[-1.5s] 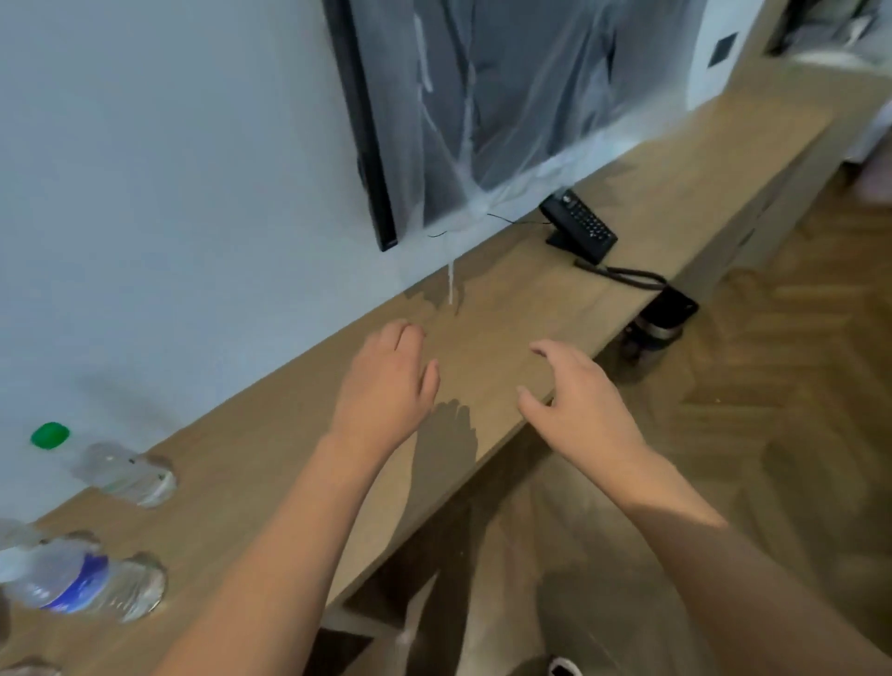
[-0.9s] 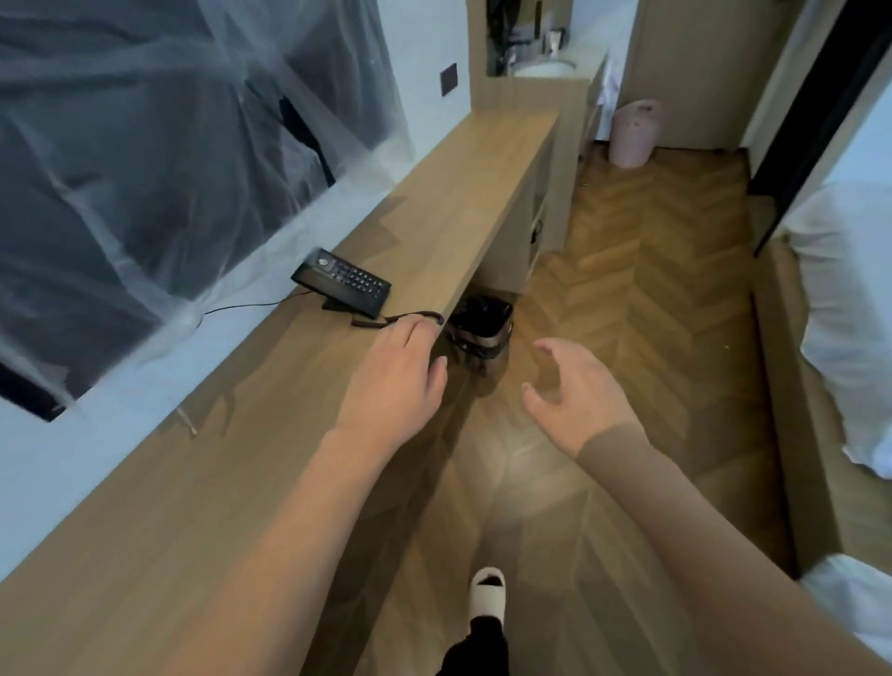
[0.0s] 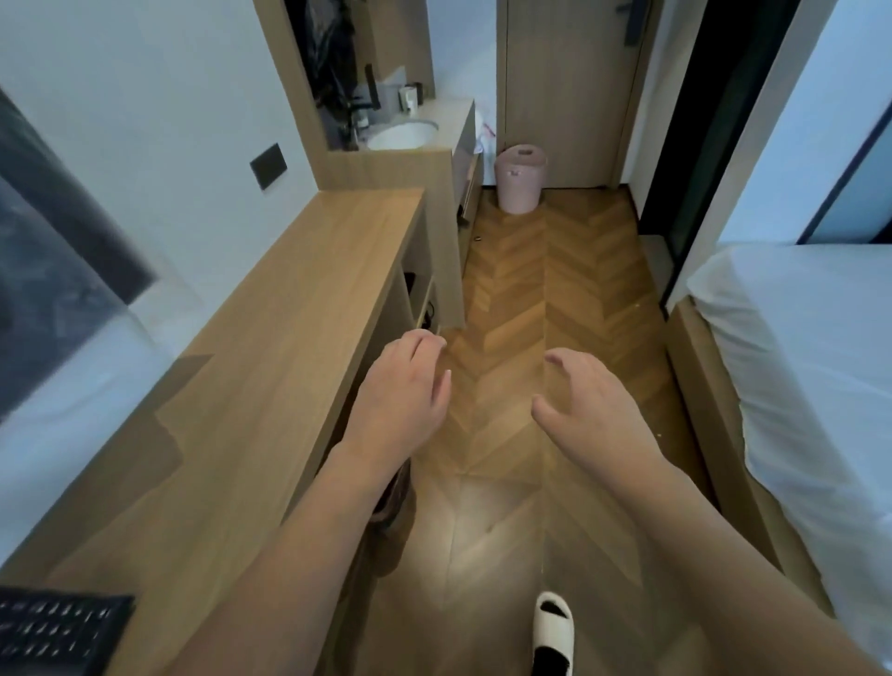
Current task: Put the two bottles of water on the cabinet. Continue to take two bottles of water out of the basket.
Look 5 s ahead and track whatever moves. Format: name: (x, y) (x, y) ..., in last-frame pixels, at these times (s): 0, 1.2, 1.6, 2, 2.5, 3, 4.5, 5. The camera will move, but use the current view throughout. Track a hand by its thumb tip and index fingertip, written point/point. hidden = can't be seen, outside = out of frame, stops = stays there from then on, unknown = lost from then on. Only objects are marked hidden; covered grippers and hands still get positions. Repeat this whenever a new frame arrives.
left hand: (446, 372)/(441, 344) (484, 128)/(484, 122) (506, 88)/(504, 84) (517, 73)/(516, 70) (526, 55)/(525, 53) (530, 45)/(529, 44) (528, 112)/(525, 115) (535, 174)/(529, 180)
right hand: (533, 396)/(543, 350) (519, 136)/(527, 125) (536, 97)/(542, 89) (542, 77)/(547, 71) (548, 59)/(553, 53) (553, 49)/(556, 43) (535, 115)/(529, 116) (532, 174)/(527, 175)

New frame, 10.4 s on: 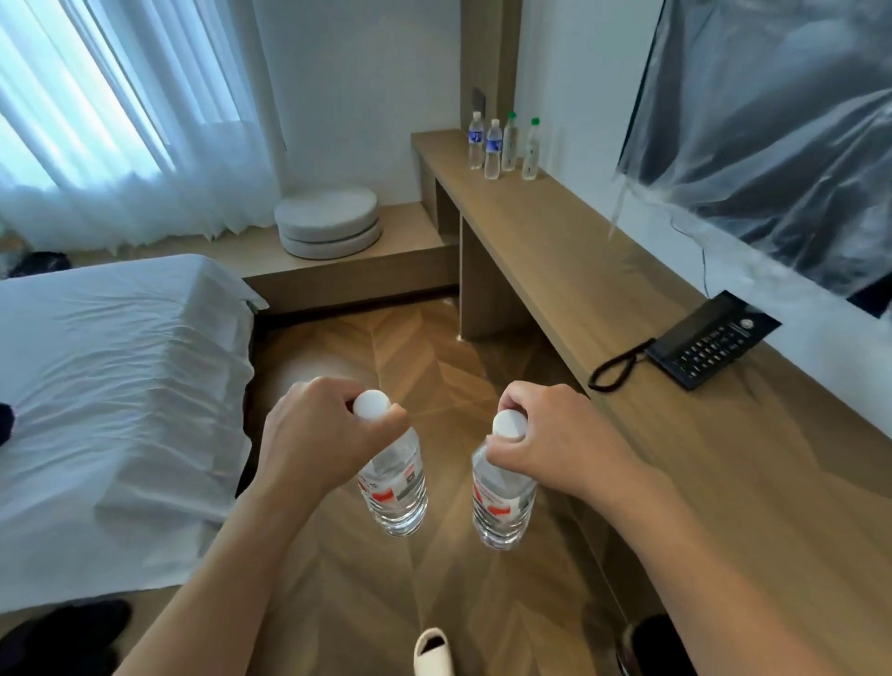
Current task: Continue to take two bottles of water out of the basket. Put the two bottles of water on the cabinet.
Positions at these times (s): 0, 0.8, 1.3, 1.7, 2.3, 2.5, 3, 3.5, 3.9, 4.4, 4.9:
red-label water bottle with white cap: (390, 471) (365, 193) (357, 145) (358, 109) (414, 96) (430, 99) (457, 121) (462, 126) (460, 124) (460, 124) hidden
red-label water bottle with white cap: (503, 484) (418, 213) (405, 174) (394, 137) (447, 120) (462, 123) (482, 138) (486, 146) (488, 144) (488, 144) hidden
left hand: (397, 411)/(359, 435) (370, 177)/(351, 191) (360, 133)/(346, 145) (365, 105)/(353, 111) (418, 95)/(409, 102) (436, 98)/(426, 104) (464, 122)/(455, 126) (470, 127)/(464, 129) (481, 103)/(486, 102) (499, 112)/(511, 106) (473, 158)/(491, 154)
right hand: (483, 441)/(502, 426) (409, 193)/(421, 190) (397, 151)/(405, 150) (395, 123)/(404, 122) (448, 113)/(455, 111) (463, 114)/(470, 112) (485, 129)/(491, 129) (491, 133)/(500, 137) (488, 119)/(505, 117) (491, 117)/(510, 109) (443, 165)/(456, 165)

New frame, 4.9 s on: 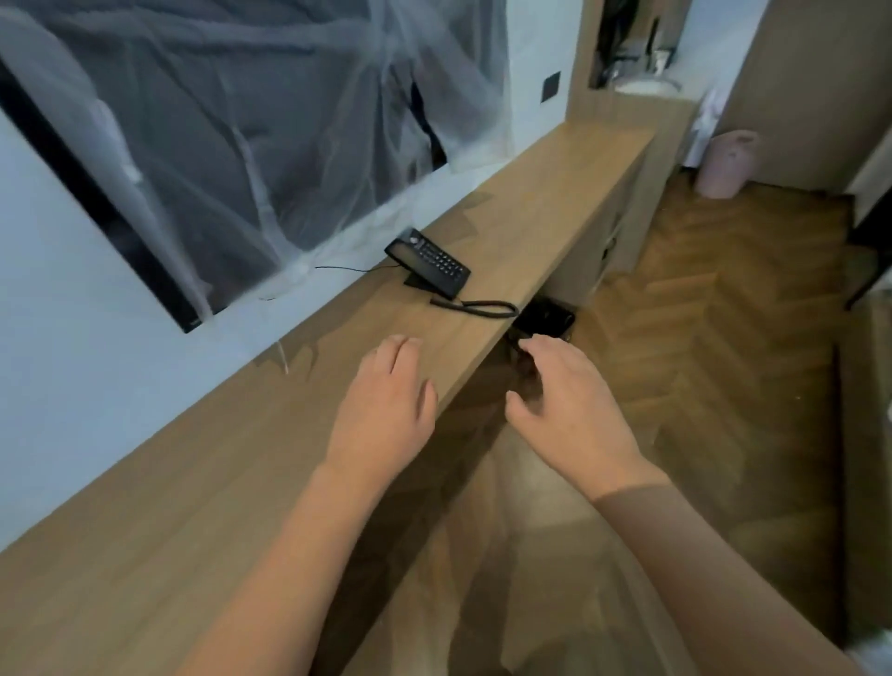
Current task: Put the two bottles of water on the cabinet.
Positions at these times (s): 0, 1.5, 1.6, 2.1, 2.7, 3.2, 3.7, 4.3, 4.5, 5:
left hand: (429, 381)/(418, 342) (763, 136)/(765, 121) (773, 125)/(775, 111) (771, 88)/(772, 76) (781, 61)/(784, 54) (815, 35)/(817, 29) (811, 24)/(812, 19) (835, 15)/(834, 12) (832, 15)/(830, 12) (804, 18)/(800, 18)
right hand: (510, 395)/(521, 344) (810, 142)/(828, 122) (818, 130)/(835, 111) (804, 94)/(817, 79) (810, 64)/(823, 52) (841, 40)/(850, 30) (841, 25)/(850, 17) (864, 17)/(871, 9) (858, 16)/(865, 7) (829, 22)/(831, 17)

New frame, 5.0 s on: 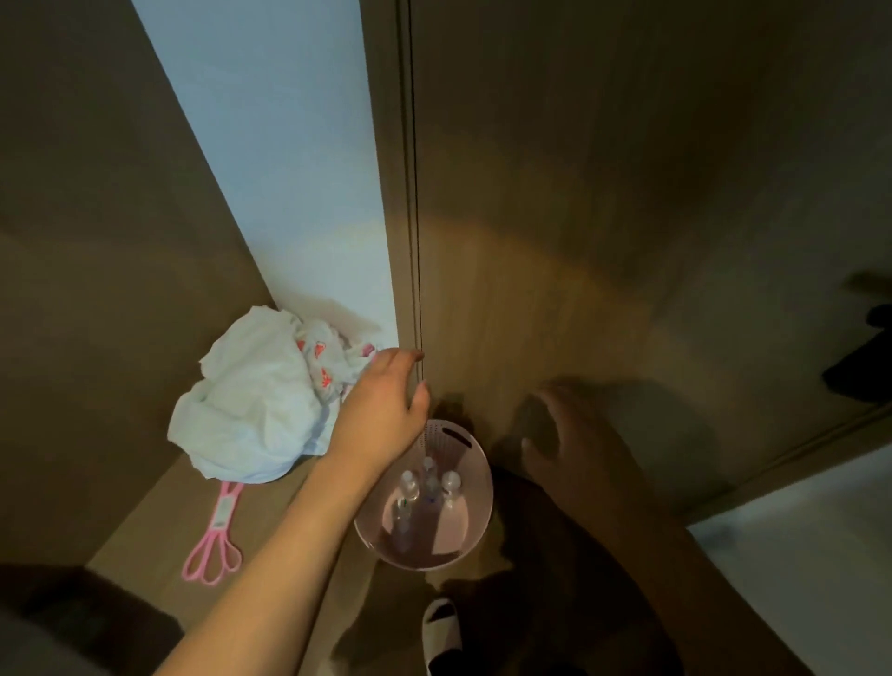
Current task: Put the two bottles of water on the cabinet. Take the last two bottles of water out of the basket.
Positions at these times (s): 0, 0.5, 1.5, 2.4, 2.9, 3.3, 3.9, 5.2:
blue-label water bottle with translucent cap: (431, 493) (431, 493) (431, 493) (437, 492) (429, 481) (421, 393) (341, 406) hidden
blue-label water bottle with translucent cap: (450, 488) (450, 488) (450, 488) (448, 486) (454, 476) (456, 380) (423, 368) hidden
left hand: (422, 378)/(420, 352) (400, 373)/(393, 355) (424, 481)/(419, 473) (434, 488)/(427, 476) (432, 475)/(423, 468) (422, 376)/(401, 378) (336, 364)/(311, 374) unknown
right hand: (520, 437)/(535, 383) (469, 372)/(457, 335) (442, 475)/(442, 469) (448, 483)/(443, 475) (451, 451)/(450, 450) (453, 379)/(456, 354) (402, 349)/(403, 330) unknown

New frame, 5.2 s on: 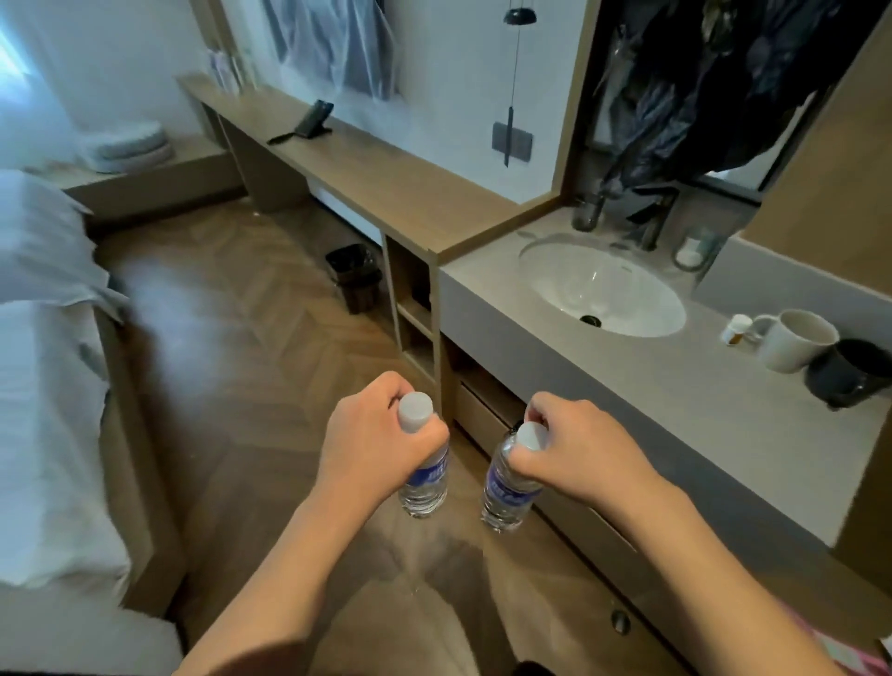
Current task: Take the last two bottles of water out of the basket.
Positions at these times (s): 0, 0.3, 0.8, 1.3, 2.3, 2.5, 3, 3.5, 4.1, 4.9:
blue-label water bottle with translucent cap: (422, 461) (354, 357) (284, 227) (208, 164) (149, 99) (137, 86) (132, 66) (142, 53) (164, 40) (201, 55)
blue-label water bottle with translucent cap: (514, 479) (430, 378) (342, 229) (263, 170) (192, 101) (179, 92) (171, 80) (176, 57) (193, 51) (220, 59)
left hand: (436, 423)/(415, 413) (358, 330)/(342, 328) (284, 211)/(267, 215) (211, 157)/(200, 157) (145, 89)/(138, 89) (138, 79)/(131, 80) (132, 59)/(128, 61) (141, 47)/(136, 46) (167, 37)/(166, 39) (205, 57)/(202, 56)
right hand: (510, 452)/(530, 434) (424, 355)/(439, 346) (336, 223)/(347, 217) (262, 164)/(273, 161) (188, 95)/(197, 96) (176, 88)/(187, 90) (170, 76)/(178, 77) (174, 52)/(184, 56) (196, 49)/(202, 51) (223, 60)/(227, 60)

